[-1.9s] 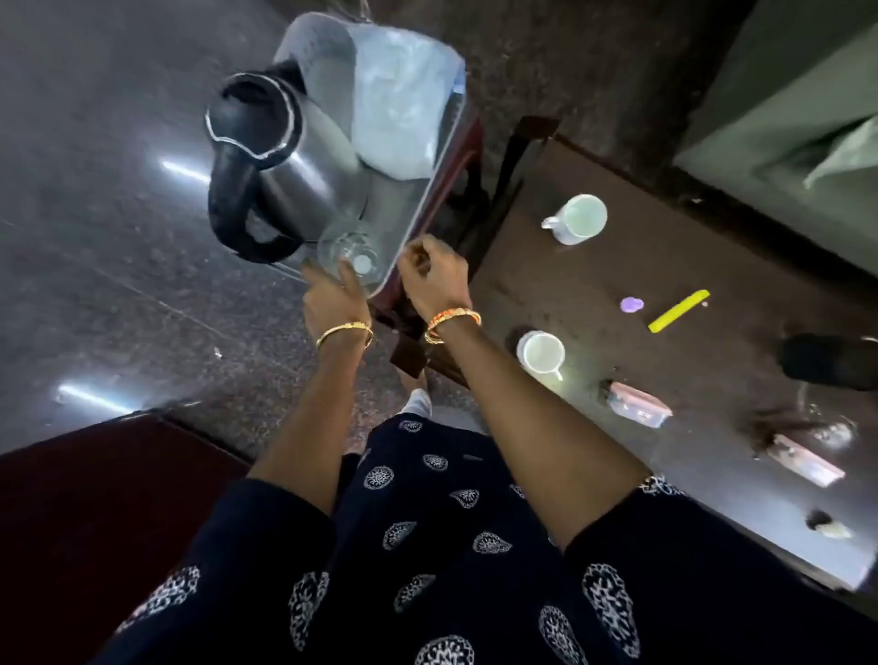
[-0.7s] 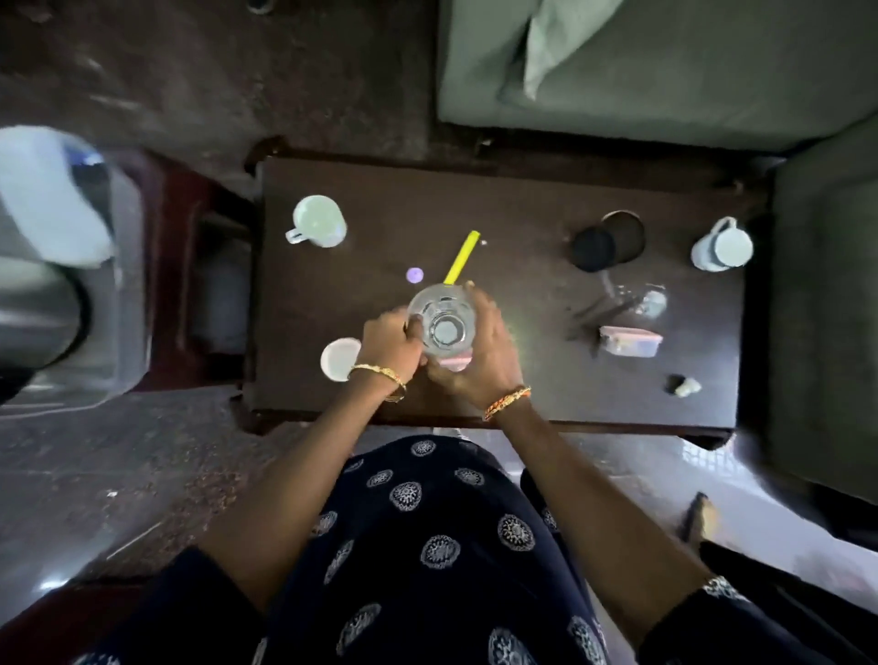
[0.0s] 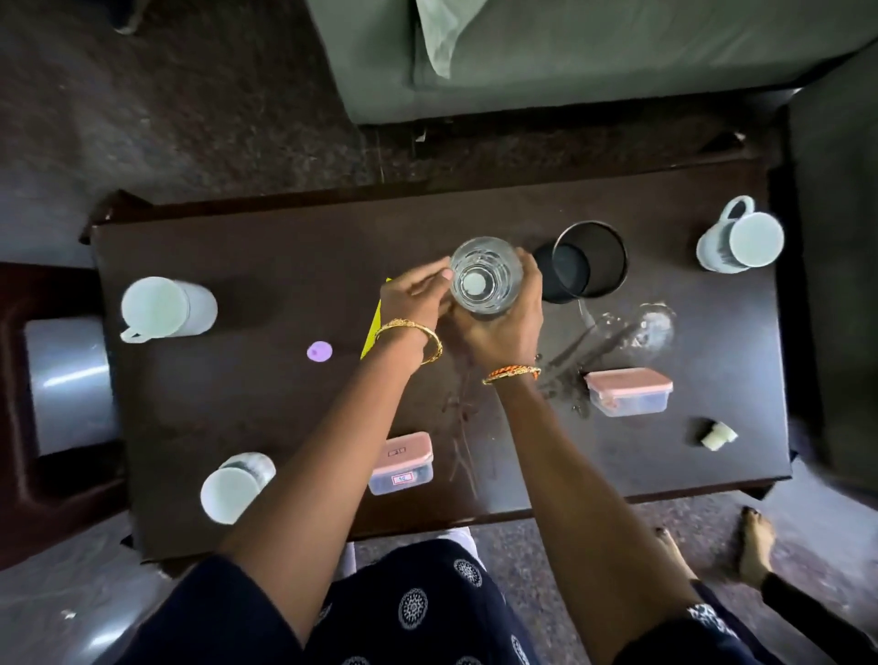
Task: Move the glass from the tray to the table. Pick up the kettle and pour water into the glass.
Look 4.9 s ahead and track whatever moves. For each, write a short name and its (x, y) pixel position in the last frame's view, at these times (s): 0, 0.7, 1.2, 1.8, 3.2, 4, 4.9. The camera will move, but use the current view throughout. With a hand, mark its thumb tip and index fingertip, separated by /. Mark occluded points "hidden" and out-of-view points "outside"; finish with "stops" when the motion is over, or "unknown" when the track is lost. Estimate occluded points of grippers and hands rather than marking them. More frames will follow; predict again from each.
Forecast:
steel kettle with black handle: outside outside outside outside (272, 360) (575, 343) (586, 320)
left hand: (449, 276)/(447, 262) (312, 340)/(329, 346) outside outside (55, 482)/(92, 477) (505, 376)/(554, 408) (528, 372)/(580, 387)
right hand: (449, 302)/(513, 253) (428, 338)/(449, 315) outside outside outside (638, 331)/(654, 429) (606, 241)/(664, 335)

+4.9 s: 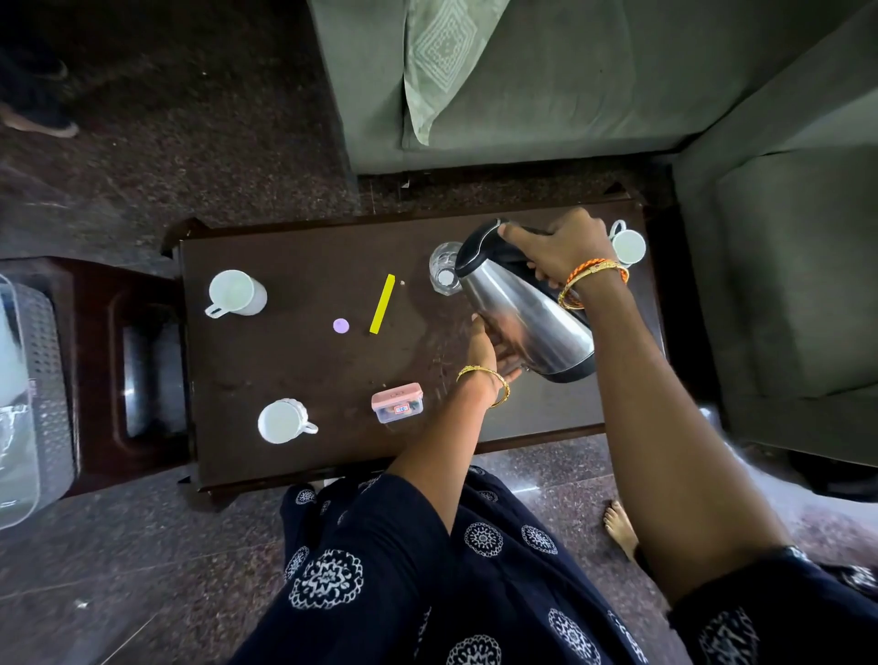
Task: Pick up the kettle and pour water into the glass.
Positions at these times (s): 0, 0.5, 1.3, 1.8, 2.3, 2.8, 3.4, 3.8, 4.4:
steel kettle with black handle: (525, 302) (532, 301) (551, 297) (548, 297) (547, 293) (547, 304) (495, 343) (326, 355) outside
left hand: (481, 315)/(515, 329) (489, 314)/(527, 332) (510, 312)/(545, 328) (509, 313)/(546, 331) (509, 311)/(544, 325) (497, 307)/(535, 333) (430, 328)/(441, 340) (238, 396)/(256, 398) outside
right hand: (500, 221)/(532, 265) (498, 214)/(535, 247) (515, 202)/(556, 232) (508, 203)/(549, 228) (508, 198)/(547, 222) (531, 213)/(556, 255) (552, 355)/(552, 398) (351, 387)/(357, 438) outside

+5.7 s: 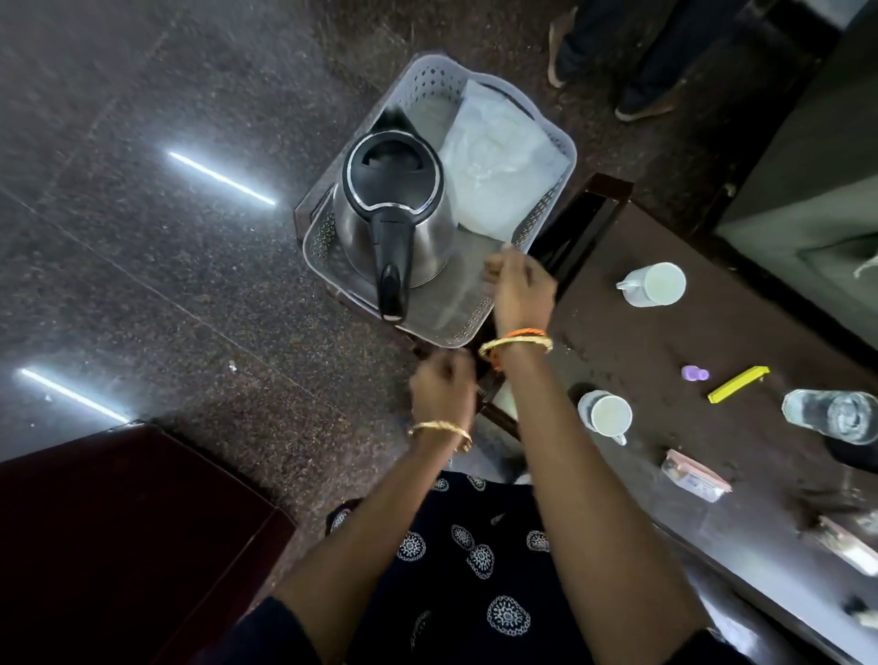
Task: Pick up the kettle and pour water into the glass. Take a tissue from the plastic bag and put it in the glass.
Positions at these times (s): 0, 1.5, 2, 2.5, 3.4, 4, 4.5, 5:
zip plastic bag with blue seal: (501, 162) (717, 458) (797, 546) (870, 549) outside outside outside (846, 552)
left hand: (460, 346)/(470, 375) (717, 390)/(724, 440) (820, 555)/(800, 531) (829, 513)/(824, 509) (831, 463)/(819, 443) (806, 496)/(850, 432) (811, 518)/(805, 505) (795, 513)/(778, 501)
right hand: (505, 246)/(483, 264) (741, 423)/(764, 431) (794, 492)/(781, 480) (854, 539)/(861, 539) (836, 486)/(828, 483) (868, 533)/outside outside outside

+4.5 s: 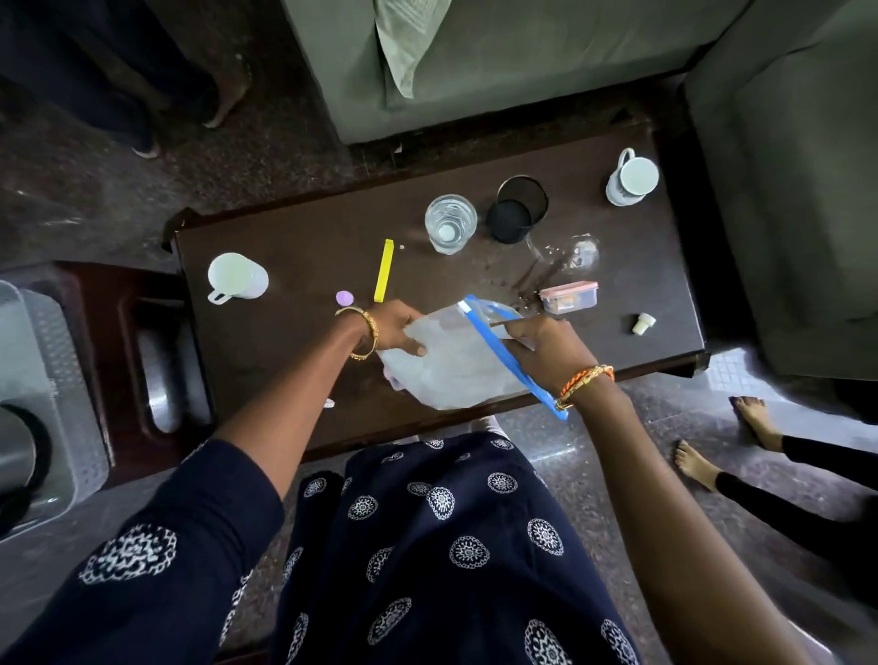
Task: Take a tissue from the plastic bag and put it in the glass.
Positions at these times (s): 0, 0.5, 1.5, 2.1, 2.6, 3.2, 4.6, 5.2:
zip plastic bag with blue seal: (460, 357) (493, 340) (513, 333) stops
white tissue: hidden (589, 276) (556, 260) (524, 255) (512, 280) (521, 281) (531, 257) (533, 255)
left hand: (426, 353)/(427, 343) (457, 341)/(452, 340) (543, 234)/(556, 226) (517, 259)/(539, 254) (488, 270)/(499, 283) (494, 264)/(502, 271) (516, 243)/(517, 253) (501, 230)/(510, 236)
right hand: (504, 342)/(514, 360) (619, 254)/(631, 238) (556, 220)/(556, 235) (524, 251)/(525, 262) (528, 263)/(523, 271) (551, 258)/(541, 274) (522, 263)/(530, 259) (550, 246)/(558, 251)

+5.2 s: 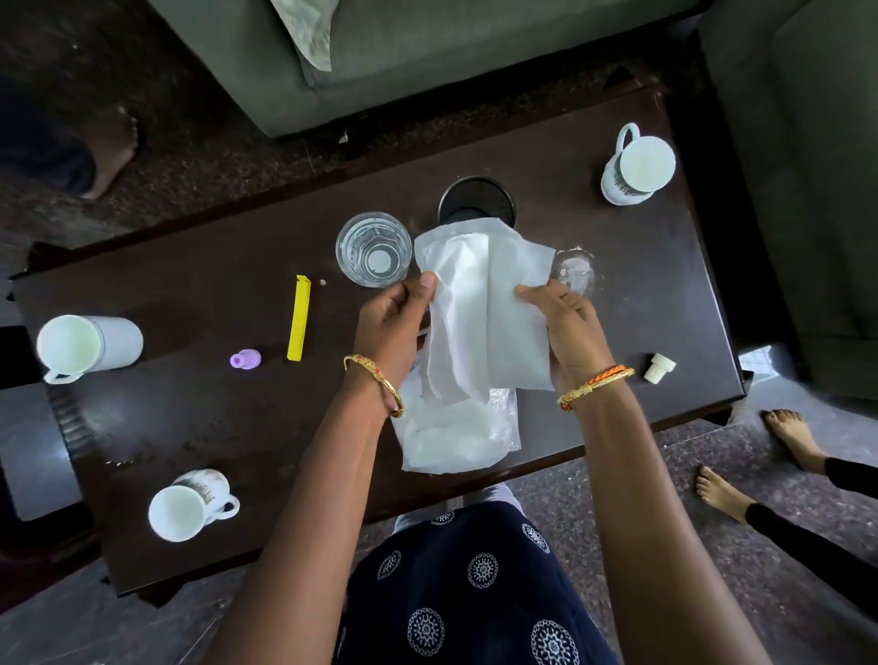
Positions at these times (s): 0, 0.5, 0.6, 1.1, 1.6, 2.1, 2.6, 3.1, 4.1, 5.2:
white tissue: (483, 308) (470, 315) (469, 316) (467, 320) (470, 292) (466, 280) (470, 188) (469, 145) (478, 179) (478, 215)
left hand: (430, 273)/(443, 282) (432, 269)/(441, 297) (434, 269)/(441, 296) (429, 272)/(431, 306) (413, 243)/(417, 281) (435, 260)/(429, 256) (445, 191)/(428, 179) (471, 171)/(466, 179) (472, 237)/(443, 220) (457, 222)/(437, 216)
right hand: (512, 289)/(522, 302) (452, 304)/(478, 280) (440, 314)/(469, 286) (469, 317)/(467, 299) (507, 293)/(502, 293) (490, 274)/(497, 264) (500, 198)/(501, 181) (504, 176)/(520, 162) (492, 229)/(503, 221) (493, 222)/(502, 222)

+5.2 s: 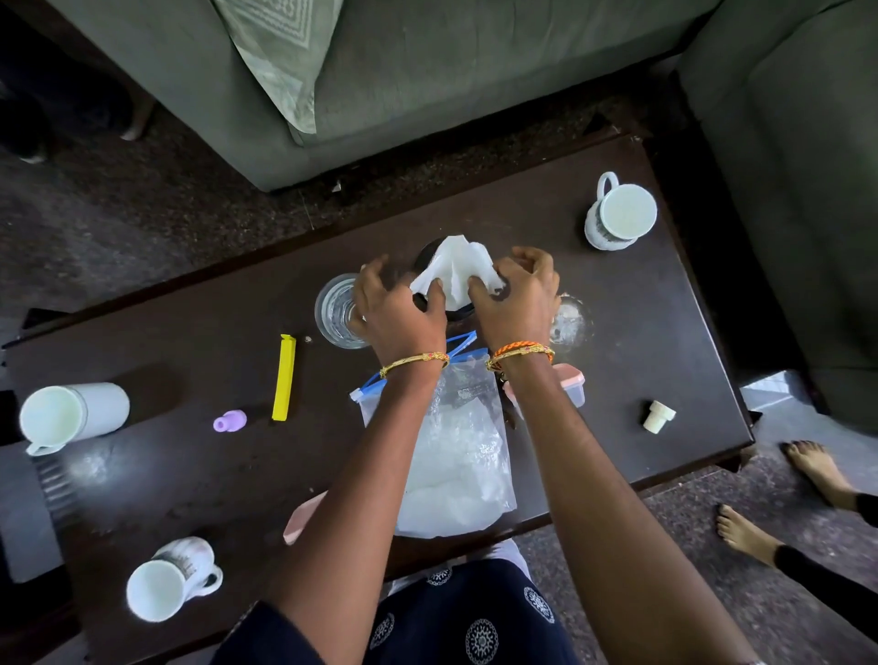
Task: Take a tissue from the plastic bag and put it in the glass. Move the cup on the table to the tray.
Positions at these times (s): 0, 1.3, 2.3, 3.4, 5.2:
zip plastic bag with blue seal: (453, 446) (429, 415) (390, 437) (390, 437) hidden
white patterned cup: (170, 580) (170, 580) (191, 566) outside hidden
white mug: (73, 415) (73, 415) (73, 415) (65, 422) outside
left hand: (436, 280)/(417, 274) (383, 437)/(370, 396) (194, 580)/(219, 576) outside unknown
right hand: (473, 278)/(483, 277) (442, 426)/(446, 396) (156, 559)/(173, 540) (91, 429)/(103, 407) outside

